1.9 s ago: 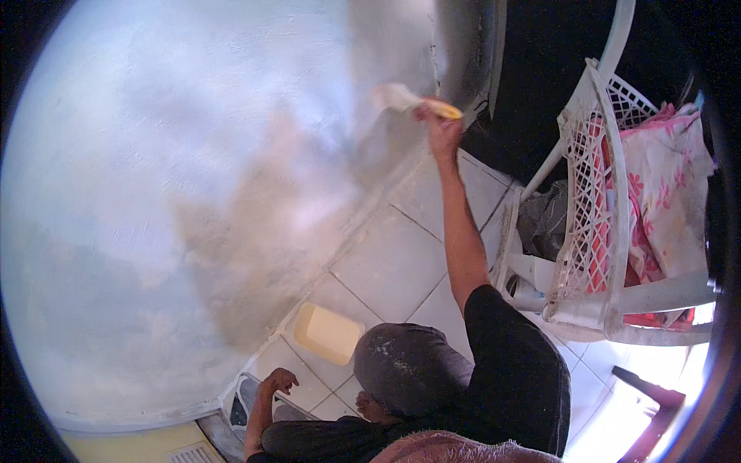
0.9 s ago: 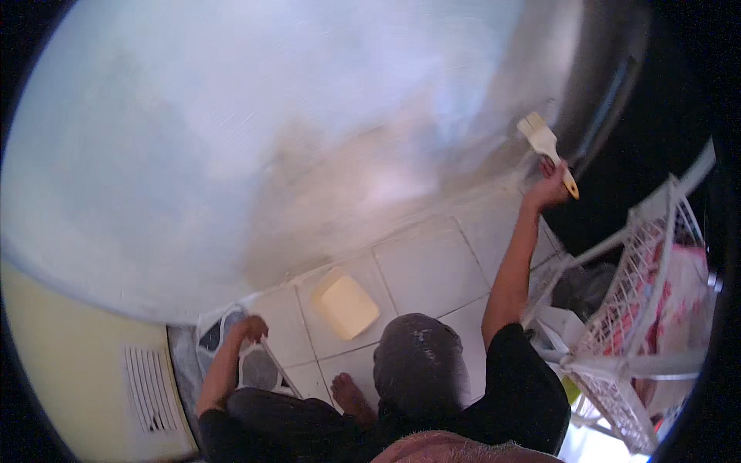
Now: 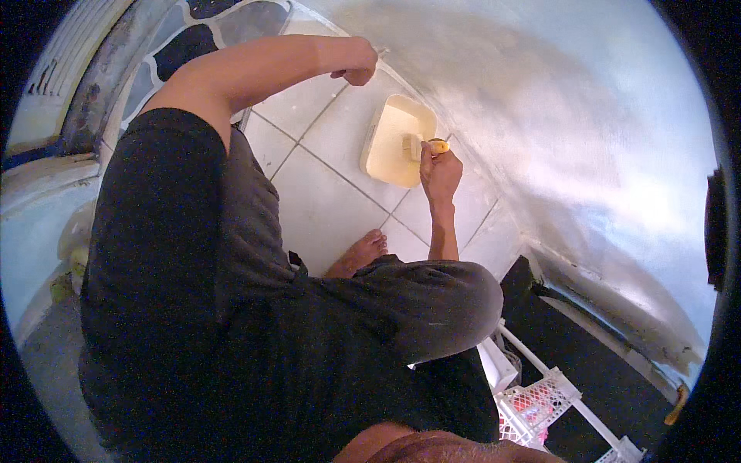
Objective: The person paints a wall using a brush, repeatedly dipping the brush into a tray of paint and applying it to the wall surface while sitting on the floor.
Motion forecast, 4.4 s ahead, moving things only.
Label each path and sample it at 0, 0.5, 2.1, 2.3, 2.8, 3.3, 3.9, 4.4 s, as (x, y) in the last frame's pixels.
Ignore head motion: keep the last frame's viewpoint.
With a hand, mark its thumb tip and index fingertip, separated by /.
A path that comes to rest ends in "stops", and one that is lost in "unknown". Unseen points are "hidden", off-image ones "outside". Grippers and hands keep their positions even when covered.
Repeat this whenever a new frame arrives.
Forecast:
paintbrush with yellow handle: (425, 147) (404, 142) (396, 158) (424, 152) (400, 154) (432, 155) (570, 175) (607, 245)
left hand: (344, 73)/(337, 78) (350, 75)/(352, 77) (339, 77)/(325, 77) (335, 73)/(324, 75) (334, 70)/(320, 74) (331, 69)/(319, 72) (330, 67)/(318, 72) (335, 71)/(322, 76)
right hand: (426, 143)/(429, 150) (407, 137)/(404, 145) (401, 154)/(398, 163) (422, 151)/(423, 159) (402, 151)/(398, 160) (426, 156)/(427, 162) (569, 195)/(568, 186) (602, 246)/(606, 244)

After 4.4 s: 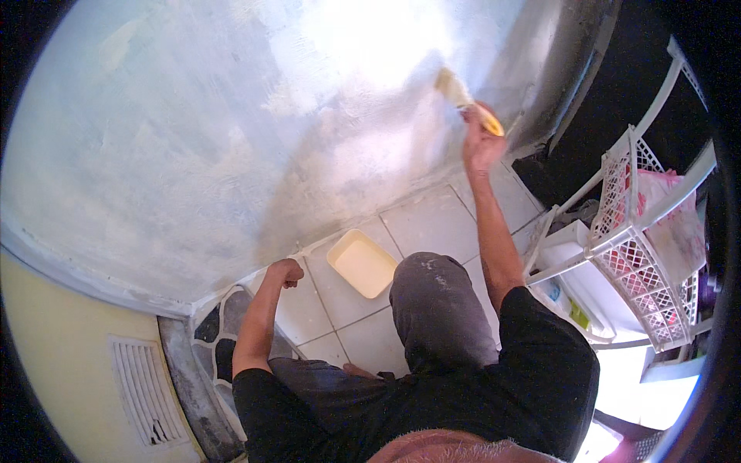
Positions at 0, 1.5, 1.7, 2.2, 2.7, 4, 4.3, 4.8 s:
paintbrush with yellow handle: (467, 102) (460, 101) (337, 161) (475, 119) (365, 259) (355, 243) (371, 228) (363, 94)
right hand: (466, 109)/(467, 102) (459, 104)/(464, 98) (354, 171)/(354, 157) (478, 125)/(477, 121) (364, 259)/(371, 254) (363, 246)/(360, 238) (376, 222)/(374, 220) (391, 98)/(388, 89)

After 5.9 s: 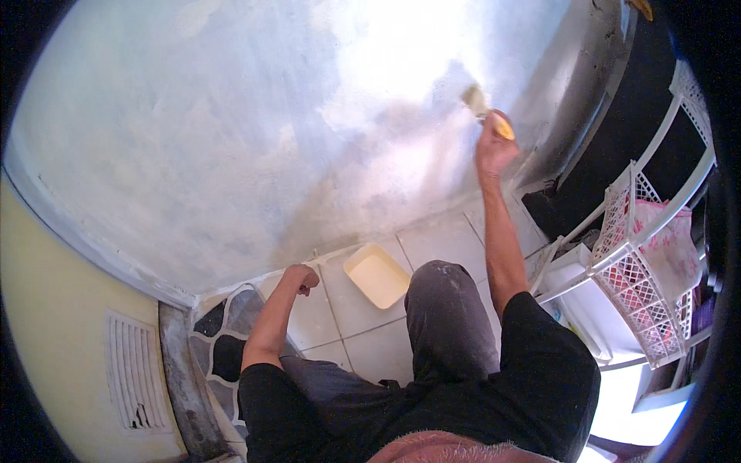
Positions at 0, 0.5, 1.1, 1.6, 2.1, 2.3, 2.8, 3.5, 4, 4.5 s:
paintbrush with yellow handle: (486, 113) (412, 107) (328, 153) (470, 120) (467, 138) (431, 196) (377, 260) (376, 268) (379, 261) (361, 253)
left hand: (310, 287)/(308, 296) (309, 287)/(305, 296) (309, 288)/(303, 297) (311, 282)/(308, 292) (313, 278)/(307, 285) (315, 269)/(313, 268) (300, 283)/(295, 282) stops
right hand: (482, 114)/(485, 109) (422, 116)/(426, 105) (349, 163)/(346, 149) (469, 130)/(475, 122) (471, 143)/(472, 136) (442, 195)/(439, 192) (375, 259)/(382, 256) (374, 263)/(379, 268) (377, 261)/(388, 262) (366, 258)/(368, 254)

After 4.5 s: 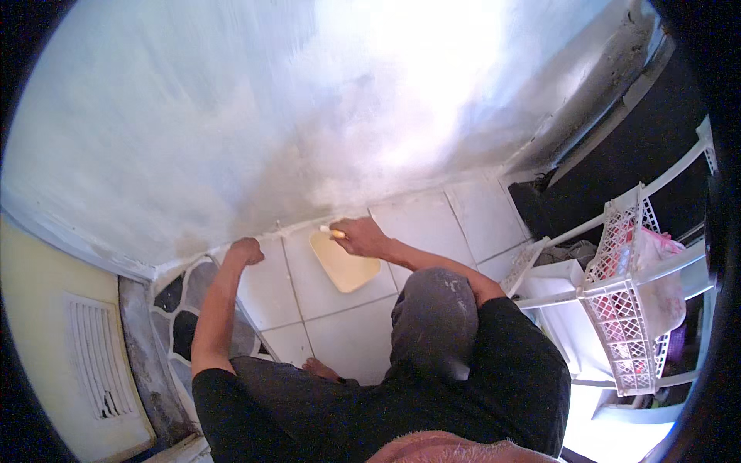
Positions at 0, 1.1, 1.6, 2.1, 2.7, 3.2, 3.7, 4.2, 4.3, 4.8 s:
paintbrush with yellow handle: (329, 231) (332, 232) (409, 174) (443, 48) (359, 86) (521, 80) (406, 44) (323, 49) (310, 40) (480, 45)
left hand: (257, 257)/(251, 254) (256, 252)/(250, 252) (262, 257)/(257, 258) (266, 260)/(259, 261) (262, 259)/(256, 261) (269, 257)/(264, 260) (269, 260)/(264, 264) (268, 257)/(265, 262) (268, 257)/(264, 263) (274, 256)/(270, 262)
right hand: (333, 239)/(337, 233) (337, 239)/(338, 233) (406, 172)/(401, 169) (468, 57)/(465, 50) (368, 102)/(374, 87) (515, 79)/(518, 76) (422, 57)/(427, 42) (336, 64)/(341, 44) (324, 57)/(328, 43) (480, 48)/(485, 45)

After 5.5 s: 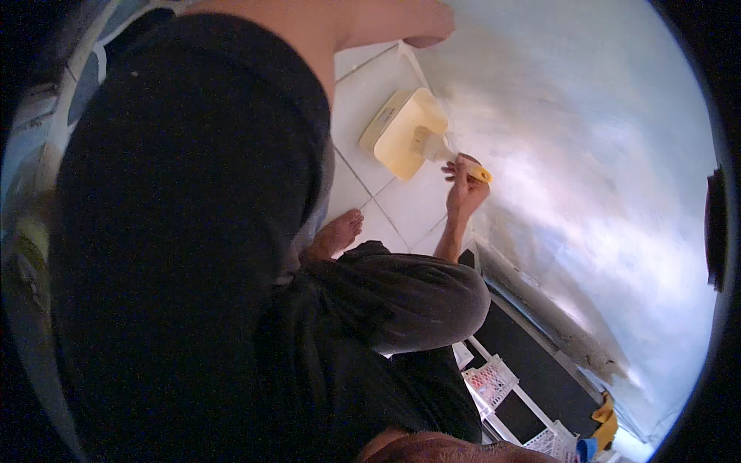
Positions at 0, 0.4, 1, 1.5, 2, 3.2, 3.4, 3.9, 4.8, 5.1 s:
paintbrush with yellow handle: (449, 155) (437, 144) (442, 134) (443, 127) (451, 129) (455, 156) (427, 148) (453, 155) (448, 151) (429, 148)
left hand: (414, 34)/(415, 31) (420, 33)/(418, 30) (393, 32)/(383, 31) (383, 24)/(374, 23) (384, 27)/(375, 23) (395, 40)/(382, 38) (397, 39)/(385, 38) (388, 31)/(375, 30) (368, 19)/(356, 18) (370, 21)/(357, 21)
right hand: (465, 158)/(462, 155) (446, 148)/(444, 147) (444, 140)/(446, 136) (444, 129)/(438, 130) (451, 137)/(453, 132) (452, 155)/(450, 160) (430, 149)/(427, 154) (448, 155)/(451, 156) (443, 151)/(448, 154) (435, 150)/(429, 153)

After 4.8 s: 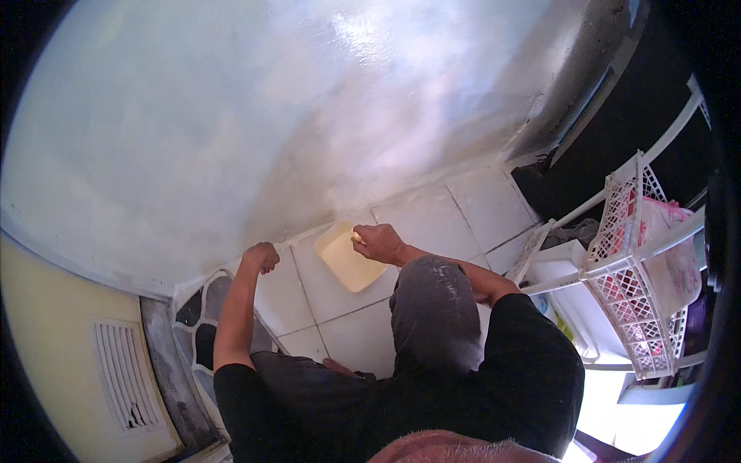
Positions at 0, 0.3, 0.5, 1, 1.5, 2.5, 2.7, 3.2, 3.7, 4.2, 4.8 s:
paintbrush with yellow handle: (355, 237) (347, 257) (361, 227) (372, 5) (420, 22) (254, 51) (357, 2) (286, 25) (521, 24) (359, 241) (364, 222)
left hand: (272, 262)/(270, 270) (272, 264)/(271, 271) (272, 264)/(271, 272) (277, 261)/(277, 268) (284, 255)/(285, 263) (280, 261)/(280, 269) (279, 263)/(278, 274) (288, 259)/(285, 268) (289, 258)/(285, 267) (310, 260)/(309, 269) (336, 249)/(339, 243)
right hand: (353, 243)/(360, 236) (347, 254)/(354, 255) (367, 219)/(366, 221) (411, 5)/(403, 0) (419, 25)/(427, 15) (273, 54)/(274, 39) (369, 5)/(373, 1) (295, 40)/(299, 28) (522, 16)/(518, 13) (359, 238)/(363, 235) (365, 225)/(367, 220)

